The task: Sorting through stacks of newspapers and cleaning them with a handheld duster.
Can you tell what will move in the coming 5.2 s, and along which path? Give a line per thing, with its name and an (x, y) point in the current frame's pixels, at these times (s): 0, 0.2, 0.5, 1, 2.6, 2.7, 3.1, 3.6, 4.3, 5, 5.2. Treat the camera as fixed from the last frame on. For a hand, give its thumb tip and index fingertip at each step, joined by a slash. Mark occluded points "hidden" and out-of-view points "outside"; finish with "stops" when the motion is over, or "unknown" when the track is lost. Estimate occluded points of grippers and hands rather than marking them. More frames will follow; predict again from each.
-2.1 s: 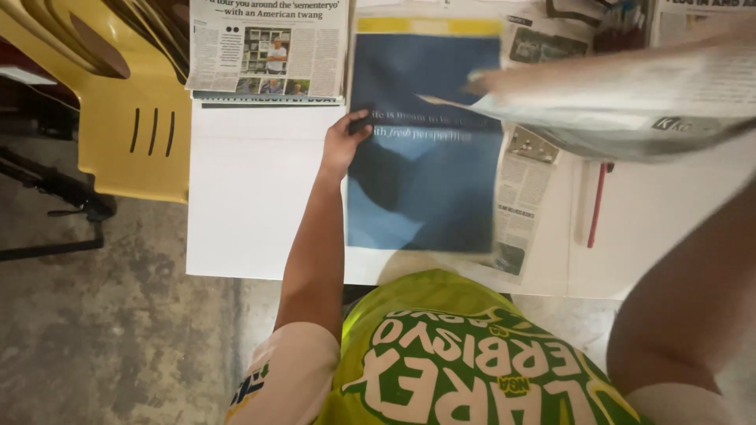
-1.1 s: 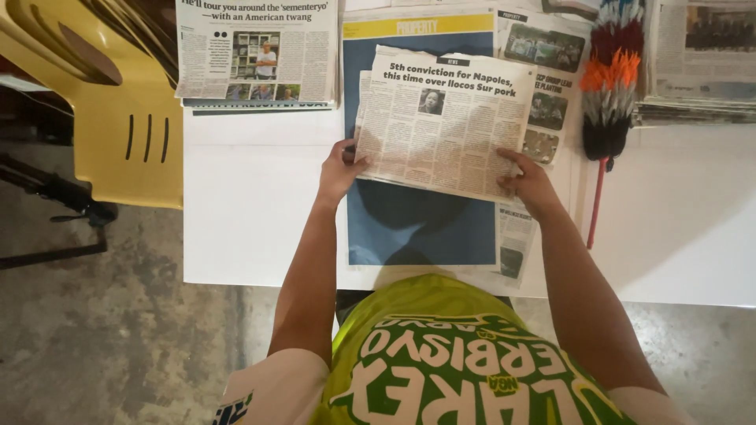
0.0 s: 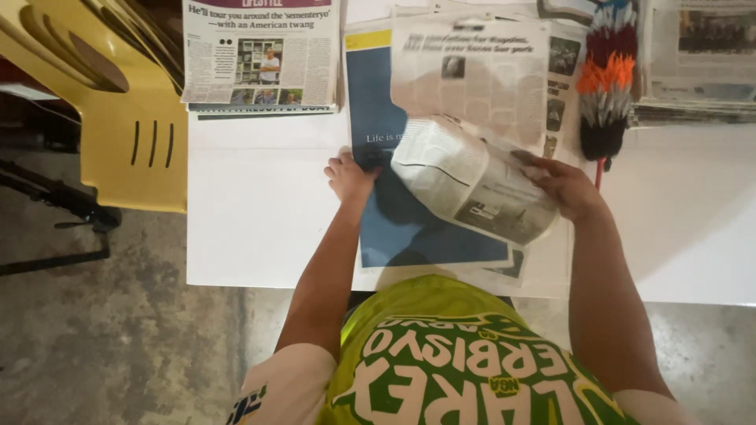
newspaper with blue full-page ad: (396, 183) (401, 172) (328, 137) (258, 141) (264, 147) stops
newspaper with '5th conviction' headline: (472, 136) (491, 132) (469, 144) (367, 163) (329, 151) stops
newspaper with LAYA ad: (560, 100) (560, 100) (560, 100) (560, 100) (453, 145) (449, 154) (447, 165) (452, 138) (469, 147) (474, 148) (477, 148)
left hand: (380, 167)/(349, 153) (380, 148)/(363, 126) (286, 144)/(262, 102) (290, 168)/(257, 154) (332, 114)/(376, 96) (378, 121)/(369, 108) (422, 151)/(419, 138) (505, 162)/(504, 127) (377, 149)/(365, 126) (381, 137)/(376, 134) (385, 136)/(380, 134)
right hand: (535, 184)/(533, 160) (546, 179)/(549, 152) (520, 196)/(521, 161) (423, 195)/(424, 161) (588, 92)/(590, 89) (537, 128)/(542, 121) (509, 155)/(522, 154) (533, 121)/(543, 125) (558, 127)/(566, 131) stops

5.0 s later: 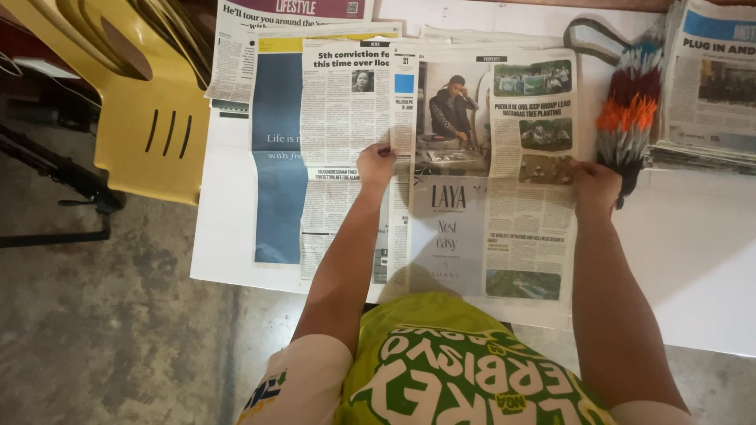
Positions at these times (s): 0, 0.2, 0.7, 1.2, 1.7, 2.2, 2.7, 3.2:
newspaper with LAYA ad: (490, 177) (493, 177) (492, 180) (493, 179) (510, 179) (510, 179) (499, 183) (495, 187)
Sports newspaper section: hidden hidden hidden hidden (408, 146) (406, 145) (400, 139) (397, 133)
Business newspaper section: (402, 142) (405, 142) (407, 141) (406, 139) (430, 140) (431, 140) (422, 141) (416, 141)
left hand: (396, 154)/(390, 150) (400, 152)/(395, 150) (407, 156)/(402, 163) (412, 157)/(400, 162) (399, 154)/(394, 155) (394, 147)/(390, 151) (412, 153)/(400, 157) (410, 161)/(398, 162)
right hand: (572, 163)/(578, 168) (574, 163)/(579, 165) (562, 171)/(575, 166) (560, 173)/(580, 167) (578, 180)/(588, 168) (574, 181)/(583, 171) (554, 182)/(574, 172) (551, 182)/(568, 173)

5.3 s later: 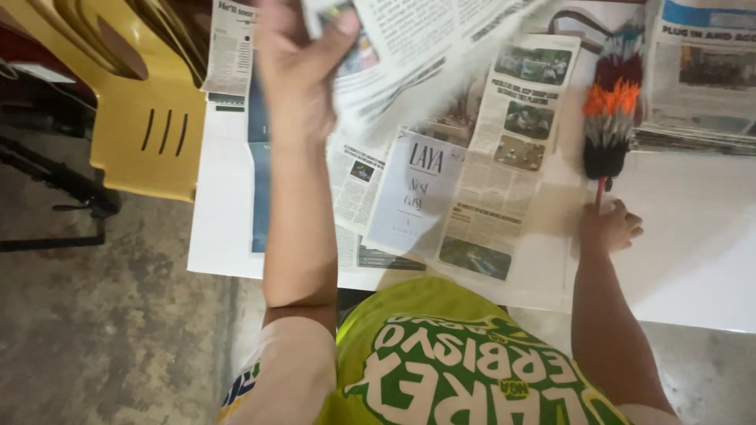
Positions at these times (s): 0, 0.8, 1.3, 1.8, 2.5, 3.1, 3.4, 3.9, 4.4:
multicolored feather duster: (610, 120) (390, 155) (470, 151) (467, 243) (518, 94) (733, 164) (458, 137) (625, 132) (626, 124)
Sports newspaper section: hidden (445, 147) (446, 159) (449, 156) (443, 153) (482, 101) (460, 158) (474, 155) (478, 154)
right hand: (598, 205)/(615, 203) (487, 204)/(480, 188) (545, 215)/(535, 213) (557, 271)/(552, 263) (552, 179)/(549, 178) (718, 176)/(715, 162) (538, 216)/(526, 213) (603, 220)/(599, 218) (633, 217)/(626, 227)

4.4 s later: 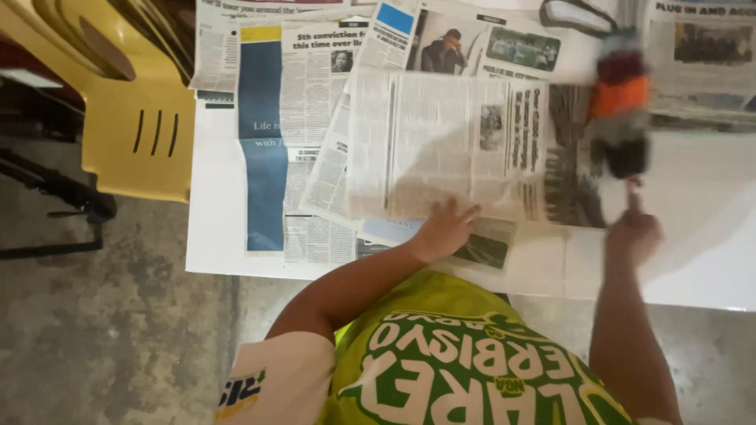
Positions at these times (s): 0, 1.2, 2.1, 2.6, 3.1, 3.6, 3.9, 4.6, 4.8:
multicolored feather duster: (621, 112) (531, 61) (641, 67) (598, 50) (426, 28) (426, 24) (354, 65) (615, 96) (609, 99)
newspaper with LAYA ad: (484, 53) (432, 122) (499, 148) (514, 162) (511, 152) (511, 152) (511, 152) (511, 152) (524, 163)
Sports newspaper section: (472, 148) (311, 150) (319, 140) (306, 147) (314, 137) (321, 123) (340, 125) (329, 134) (329, 134)
Business newspaper section: (331, 171) hidden (417, 92) (437, 98) (432, 92) (432, 92) (432, 92) (432, 92) (448, 111)
left hand: (466, 227)/(482, 208) (266, 174)/(251, 151) (264, 151)/(253, 142) (244, 156)/(239, 150) (278, 153)/(265, 136) (295, 139)/(285, 142) (306, 136)/(297, 142) (429, 160)/(423, 140) (460, 161)/(445, 150)
right hand: (631, 205)/(625, 216) (475, 175)/(507, 171) (575, 189)/(595, 182) (575, 156)/(604, 153) (430, 125)/(432, 134) (413, 120)/(422, 122) (405, 161)/(407, 152) (597, 189)/(591, 192) (586, 190)/(586, 200)

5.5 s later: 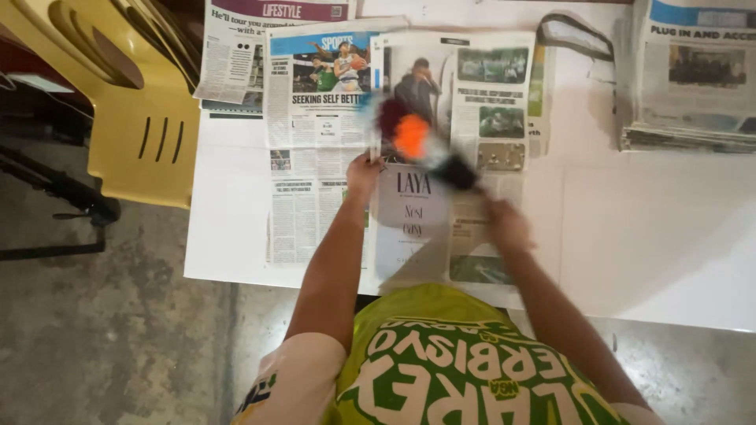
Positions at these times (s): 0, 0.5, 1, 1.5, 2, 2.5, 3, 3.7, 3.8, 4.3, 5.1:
multicolored feather duster: (425, 148) (396, 154) (457, 123) (563, 150) (578, 111) (532, 88) (584, 90) (550, 96) (547, 95) (563, 106) (673, 65)
newspaper with LAYA ad: (451, 168) (449, 164) (450, 136) (442, 136) (442, 132) (453, 166) (465, 168) (455, 169) (476, 181) (477, 267) (477, 267)
Business newspaper section: (377, 118) (374, 97) (365, 93) (354, 103) (354, 103) (383, 121) (389, 120) (217, 107) (347, 93) (434, 155) (432, 147)
left hand: (385, 161)/(378, 159) (381, 162)/(374, 156) (375, 139)/(375, 139) (381, 154)/(382, 159) (384, 157)/(386, 158) (394, 160)/(388, 159) (408, 156)/(398, 162) (413, 89)/(417, 96) (436, 103)/(440, 117) (475, 182)/(473, 182) (308, 116)/(299, 112)
right hand: (494, 212)/(493, 214) (474, 218)/(465, 193) (502, 217)/(495, 213) (575, 247)/(572, 255) (584, 210)/(582, 191) (547, 184)/(549, 171) (532, 189)/(552, 191) (521, 195)/(535, 195) (517, 192)/(533, 193) (502, 178)/(509, 190) (611, 143)/(622, 142)

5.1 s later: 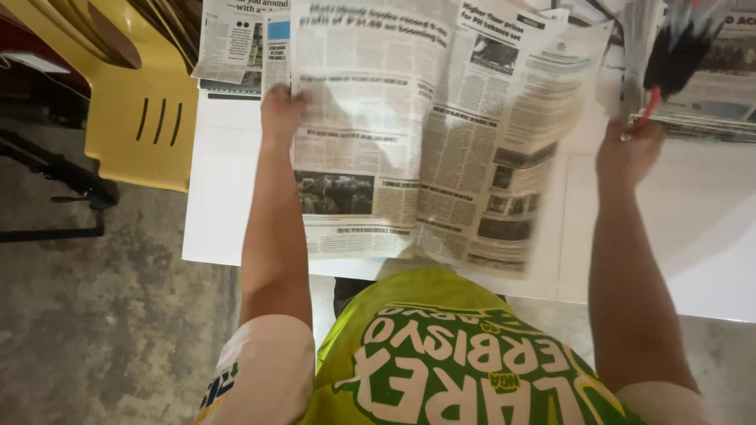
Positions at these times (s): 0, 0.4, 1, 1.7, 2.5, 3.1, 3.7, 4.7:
multicolored feather duster: (683, 50) (340, 159) (431, 70) (390, 226) (453, 137) (699, 90) (542, 84) (519, 107)
newspaper with LAYA ad: (471, 246) (471, 246) (471, 246) (471, 246) (471, 246) (471, 246) (471, 246) (353, 71)
Business newspaper section: (431, 130) (423, 134) (431, 130) (431, 137) (447, 141) (470, 122) (483, 126) (456, 187)
left hand: (305, 97)/(296, 93) (294, 125)/(286, 132) (309, 162)/(292, 152) (312, 181)/(291, 161) (378, 86)/outside (416, 199)/(420, 160) (415, 188)/(400, 152) (429, 72)/(452, 65)
right hand: (615, 130)/(626, 129) (433, 205)/(422, 188) (479, 181)/(476, 161) (495, 256)/(488, 253) (512, 226)/(506, 203) (602, 195)/(606, 187) (549, 192)/(546, 182) (505, 217)/(519, 222)

